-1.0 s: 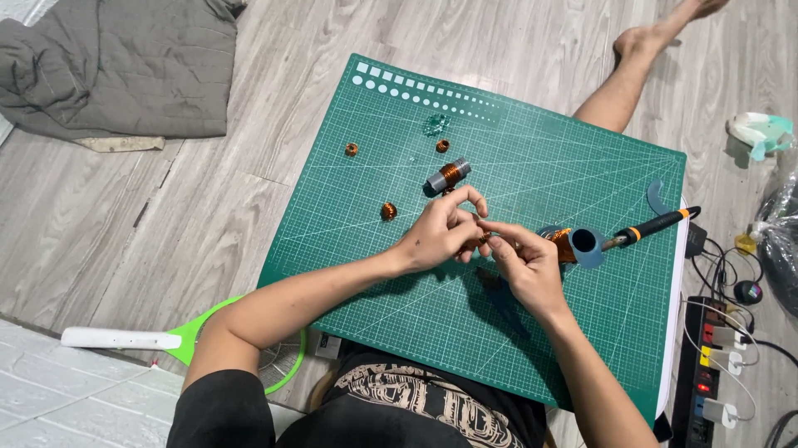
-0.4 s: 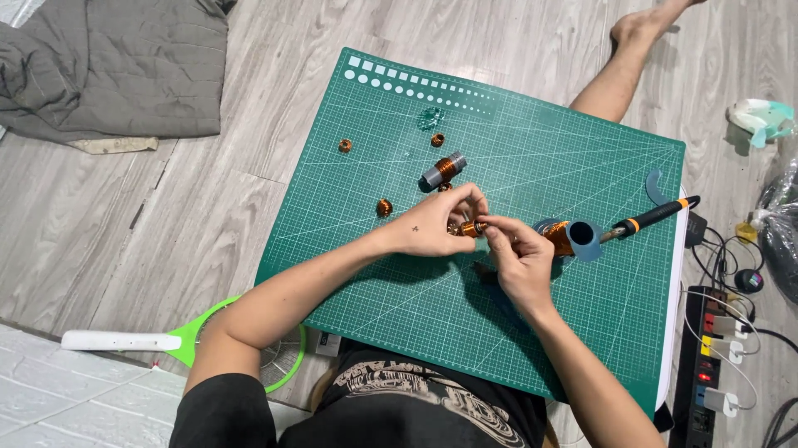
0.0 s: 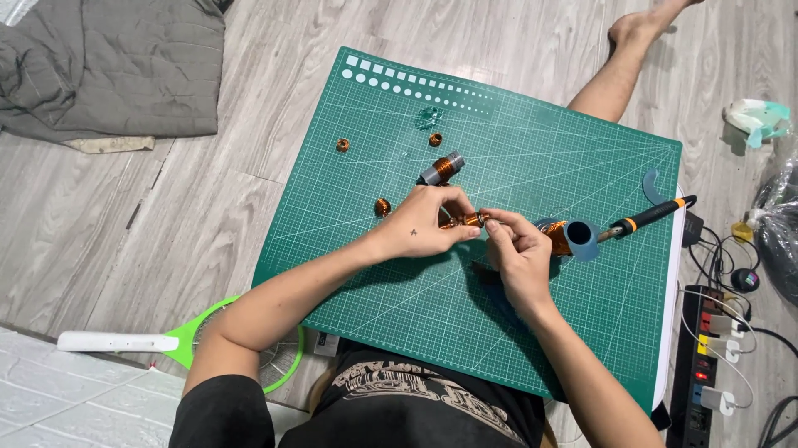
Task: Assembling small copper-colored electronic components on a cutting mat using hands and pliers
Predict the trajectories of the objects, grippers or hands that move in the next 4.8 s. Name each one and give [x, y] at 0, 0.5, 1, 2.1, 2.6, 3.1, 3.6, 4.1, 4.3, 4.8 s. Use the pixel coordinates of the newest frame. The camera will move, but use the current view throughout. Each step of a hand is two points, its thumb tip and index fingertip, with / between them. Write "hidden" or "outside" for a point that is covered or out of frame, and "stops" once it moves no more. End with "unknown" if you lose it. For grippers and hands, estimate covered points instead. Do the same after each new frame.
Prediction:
left hand: [474, 235]/[468, 219] [475, 229]/[474, 230] [475, 225]/[475, 225] [477, 225]/[481, 200] [481, 242]/[487, 202] [477, 233]/[486, 193] [472, 218]/[489, 198] [475, 240]/[476, 206] [473, 233]/[476, 204] [477, 230]/[479, 205]

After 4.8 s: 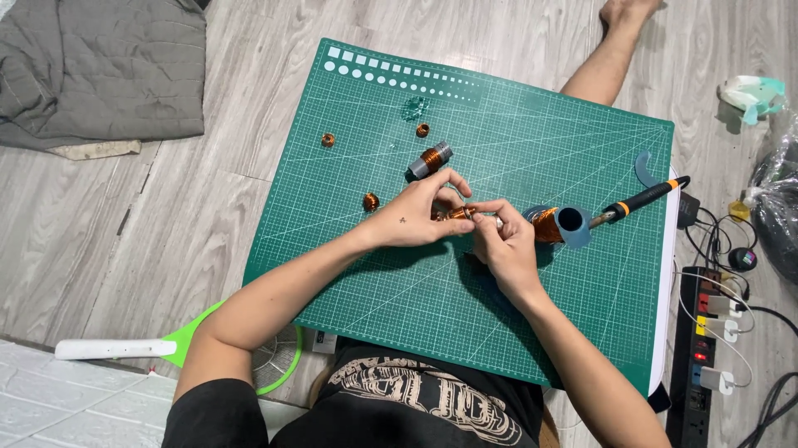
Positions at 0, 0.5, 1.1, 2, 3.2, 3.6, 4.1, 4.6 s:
copper wire coil assembly on a metal core: [456, 214] [457, 212] [452, 213] [451, 210] hidden hidden [443, 230] [449, 231]
left hand: [467, 223]/[468, 198] [458, 214]/[463, 197] [460, 227]/[460, 190] [465, 221]/[467, 202] [454, 232]/[452, 226] [463, 236]/[466, 230] [456, 237]/[454, 234] [446, 243]/[458, 213]
right hand: [479, 215]/[470, 206] [474, 214]/[467, 209] [472, 216]/[464, 203] [473, 214]/[470, 213] [472, 233]/[481, 233] [705, 339]/[707, 335] [609, 319]/[611, 282] [664, 352]/[652, 336]

